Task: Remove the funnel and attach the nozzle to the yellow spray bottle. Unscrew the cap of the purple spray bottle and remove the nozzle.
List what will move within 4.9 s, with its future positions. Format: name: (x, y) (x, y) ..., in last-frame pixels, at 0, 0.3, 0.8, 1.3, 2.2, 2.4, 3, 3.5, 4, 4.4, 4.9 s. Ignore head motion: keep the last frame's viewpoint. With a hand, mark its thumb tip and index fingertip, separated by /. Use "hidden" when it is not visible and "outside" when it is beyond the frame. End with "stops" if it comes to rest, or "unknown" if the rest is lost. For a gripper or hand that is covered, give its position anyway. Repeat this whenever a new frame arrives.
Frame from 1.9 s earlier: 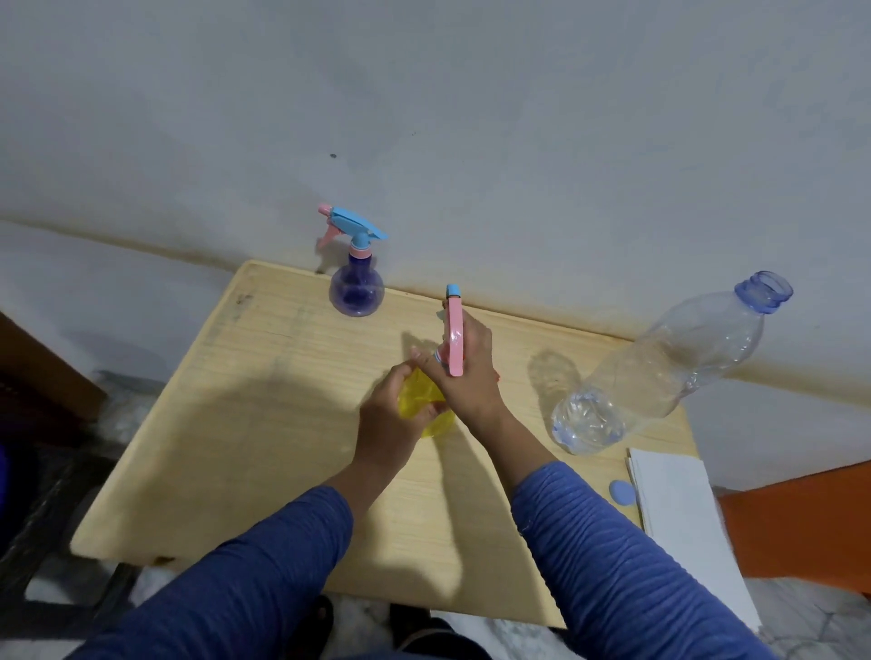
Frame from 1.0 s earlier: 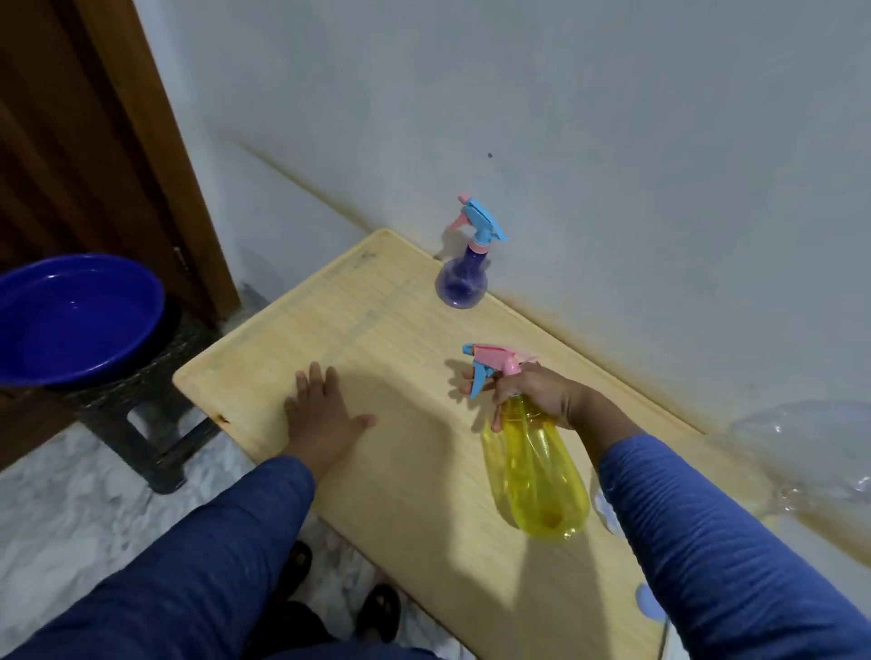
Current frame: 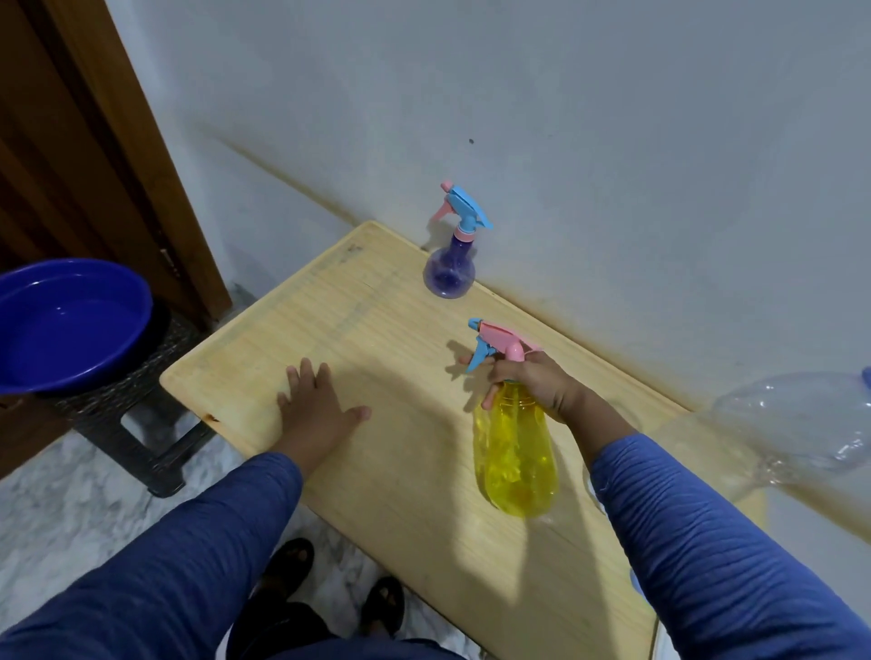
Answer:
yellow spray bottle: (514, 435) (488, 408) (464, 329) (498, 284) (517, 281) stops
purple spray bottle: (450, 269) (450, 269) (450, 269) (450, 269) (450, 269) (450, 269) (450, 269) (450, 269) (448, 259) (426, 275) (449, 368)
blue spray nozzle with pink trigger: (465, 207) (465, 207) (465, 207) (465, 207) (465, 207) (465, 207) (465, 207) (465, 207) (468, 208) (439, 219) (471, 309)
left hand: (369, 403)/(323, 360) (486, 447)/(466, 371) (475, 364)/(468, 320) (490, 319)/(496, 260) (512, 309)/(511, 268) (513, 310)/(509, 265) (496, 313)/(485, 288) (433, 273)/(433, 258) (435, 269)/(450, 253) (414, 285)/(426, 251) (439, 383)/(453, 338)
right hand: (485, 379)/(471, 353) (471, 353)/(470, 310) (458, 314)/(487, 276) (499, 282)/(538, 247) (520, 291)/(545, 259) (519, 288)/(545, 258) (518, 316)/(536, 321) (463, 288)/(476, 298) (441, 262)/(461, 253) (424, 270)/(439, 259) (447, 362)/(465, 348)

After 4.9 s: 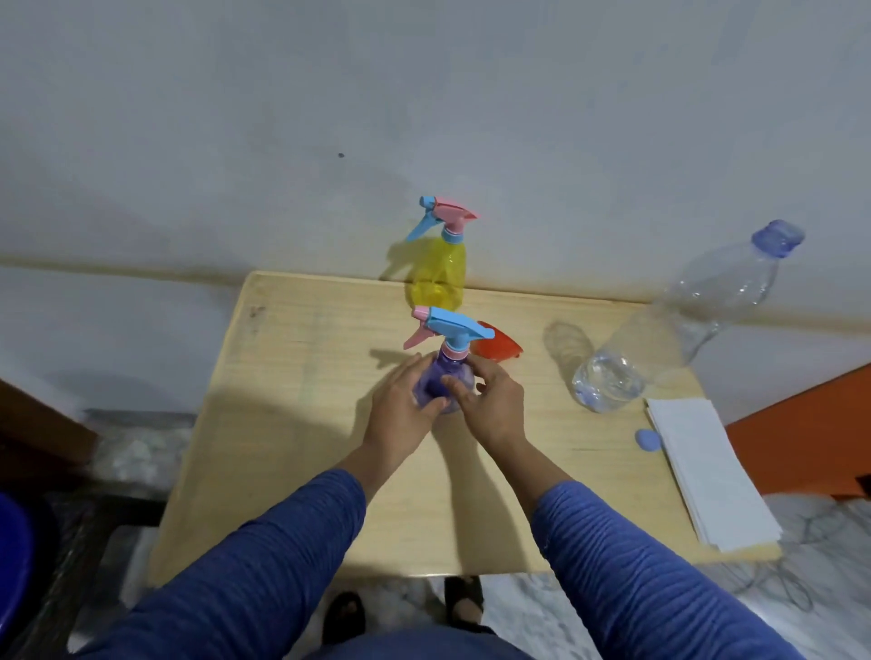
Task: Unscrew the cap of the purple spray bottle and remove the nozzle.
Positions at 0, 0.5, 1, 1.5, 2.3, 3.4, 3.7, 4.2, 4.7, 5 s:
purple spray bottle: (445, 382) (478, 406) (477, 407) (479, 406) (476, 405) (478, 405) (480, 403) stops
blue spray nozzle with pink trigger: (452, 325) (500, 357) (516, 355) (514, 356) (518, 363) (523, 362) (516, 277) (568, 255) (557, 333) (546, 339)
left hand: (446, 401)/(433, 354) (485, 425)/(470, 379) (488, 420)/(474, 379) (491, 418)/(477, 382) (481, 421)/(470, 376) (484, 420)/(477, 385) (482, 424)/(473, 381) stops
right hand: (447, 380)/(451, 358) (487, 401)/(491, 376) (497, 376)/(513, 317) (497, 381)/(497, 343) (494, 384)/(498, 325) (503, 370)/(492, 320) (493, 298)/(504, 241) (551, 274)/(574, 240) (547, 344)/(564, 326) (539, 350)/(549, 335)

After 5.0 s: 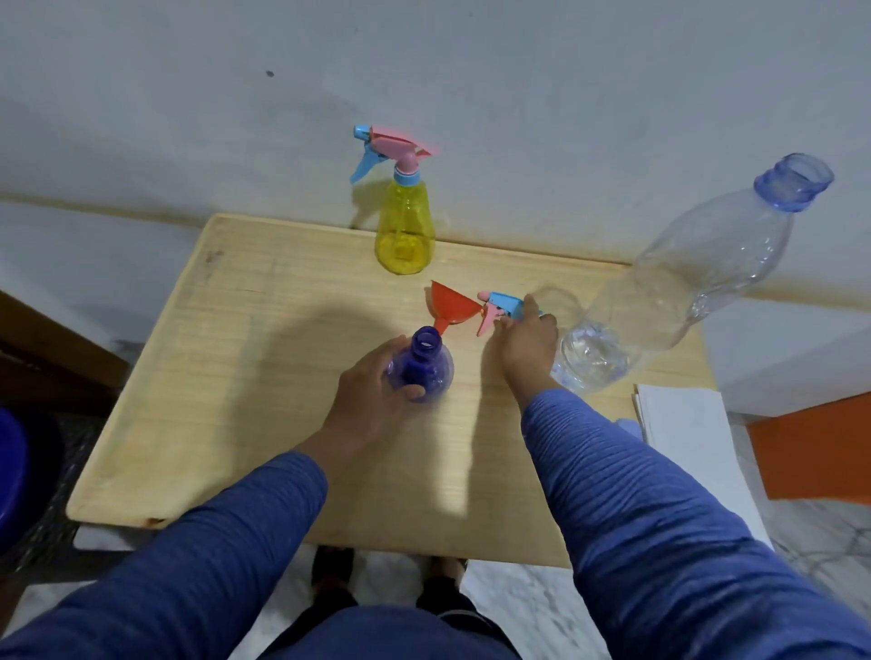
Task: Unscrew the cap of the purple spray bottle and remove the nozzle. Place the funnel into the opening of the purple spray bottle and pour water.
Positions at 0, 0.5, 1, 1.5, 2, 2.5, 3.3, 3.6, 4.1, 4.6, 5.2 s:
red funnel: (450, 306) (437, 304) (422, 304) (440, 287) (424, 324) (431, 321) stops
large clear plastic bottle: (685, 276) (685, 276) (685, 276) (685, 276) (685, 276) (685, 276) (570, 292) (602, 308) (629, 317) (640, 314) (636, 314)
right hand: (509, 316)/(527, 300) (459, 311)/(468, 298) (449, 305)/(448, 300) (482, 296)/(483, 277) (459, 350)/(455, 317) (620, 279)/(765, 252) (539, 317)/(541, 200) (576, 332)/(507, 242) (588, 339)/(509, 265) stops

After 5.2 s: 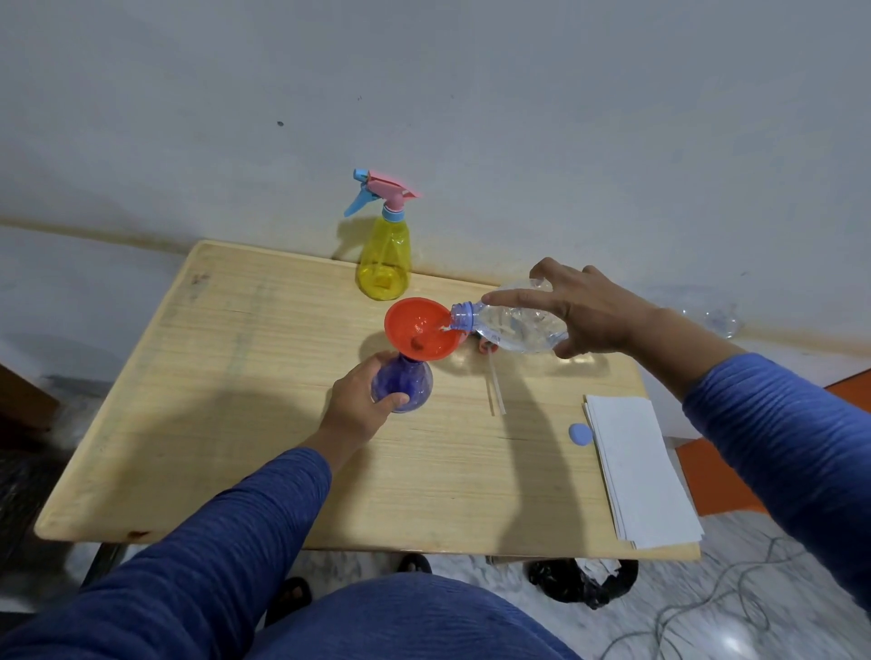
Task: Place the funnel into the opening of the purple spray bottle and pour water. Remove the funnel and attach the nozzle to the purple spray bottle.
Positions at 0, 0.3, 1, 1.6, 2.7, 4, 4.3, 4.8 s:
blue spray nozzle with pink trigger: (485, 339) (485, 339) (485, 339) (485, 339) hidden hidden (471, 324) (488, 280)
red funnel: (422, 329) (422, 329) (422, 329) (422, 329) (414, 319) (441, 316) stops
large clear plastic bottle: (585, 318) (561, 333) (601, 305) (608, 296) stops
right hand: (549, 345)/(487, 288) (537, 351)/(521, 258) (567, 299)/(688, 252) (562, 307)/(620, 271) (441, 335)/(435, 324) (444, 312)/(442, 297) (482, 334)/(484, 317) (492, 303)/(486, 294)

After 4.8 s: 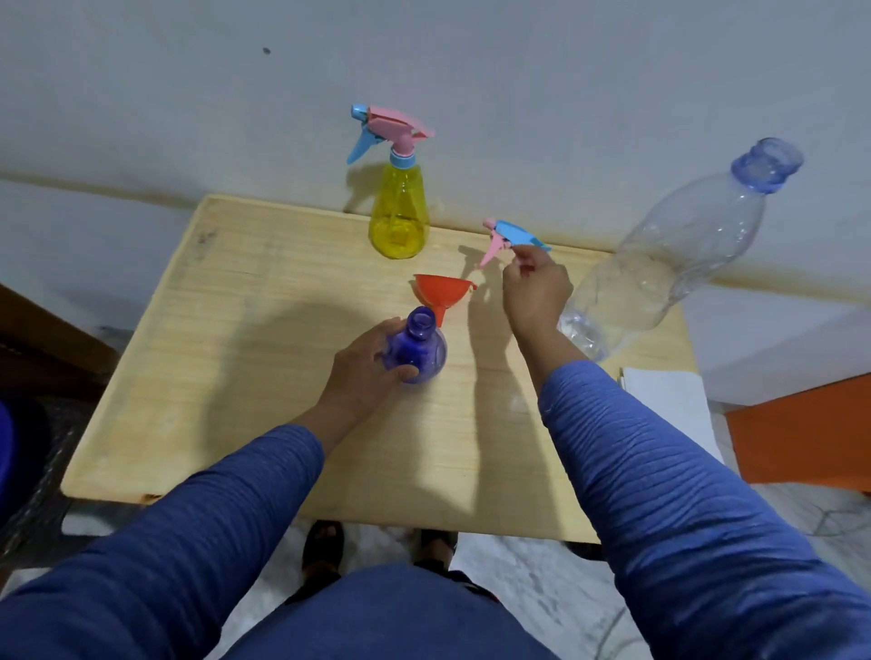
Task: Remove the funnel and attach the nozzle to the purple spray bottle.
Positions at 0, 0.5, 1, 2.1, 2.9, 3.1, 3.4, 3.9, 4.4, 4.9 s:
blue spray nozzle with pink trigger: (514, 235) (522, 141) (446, 217) (412, 289) (434, 292) (434, 287) (434, 288) (437, 291) (437, 292) (436, 276)
right hand: (516, 264)/(511, 252) (498, 195)/(513, 178) (436, 258)/(467, 251) (416, 324)/(420, 279) (414, 329)/(406, 280) (424, 331)/(405, 274) (414, 332)/(405, 269) (423, 325)/(409, 276) (409, 325)/(503, 263) (408, 308)/(483, 243)

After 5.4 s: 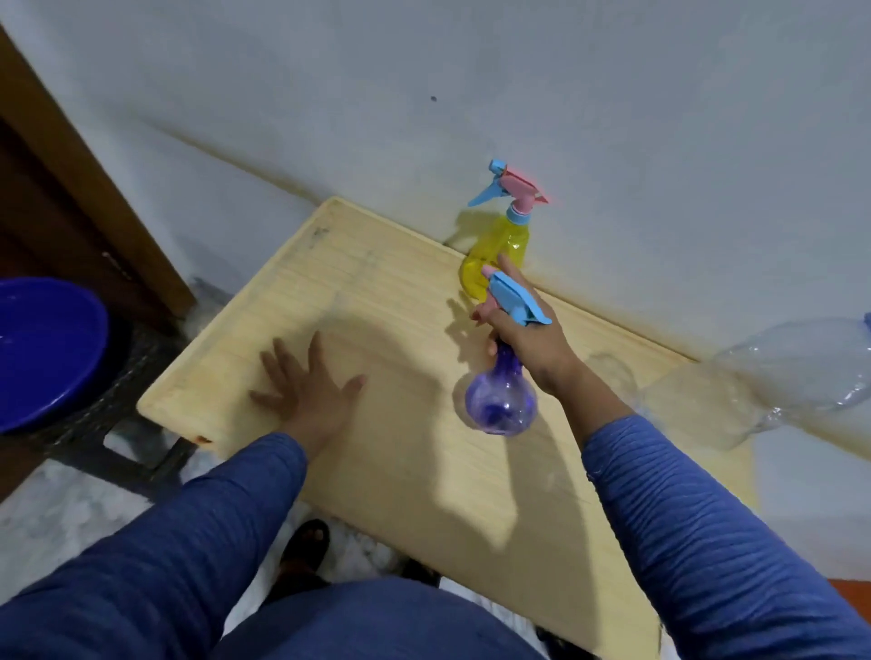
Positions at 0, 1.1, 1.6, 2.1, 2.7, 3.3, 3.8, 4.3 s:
purple spray bottle: (501, 397) (526, 408) (493, 394) (466, 345) (432, 278) (415, 248) (414, 234) (415, 235)
blue spray nozzle with pink trigger: (514, 297) (471, 327) (482, 302) (493, 250) (460, 178) (435, 172) (428, 180) (424, 181)
left hand: (363, 374)/(312, 333) (375, 398)/(309, 343) (373, 398)/(308, 344) (482, 372)/(462, 313) (438, 316)/(422, 251) (412, 278)/(409, 224) (413, 257)/(407, 212) (413, 261)/(404, 210)
right hand: (481, 308)/(491, 260) (445, 332)/(435, 321) (455, 306)/(448, 274) (468, 250)/(473, 213) (440, 272)/(464, 245) (423, 247)/(442, 221) (419, 235)/(438, 214) (419, 244)/(437, 224)

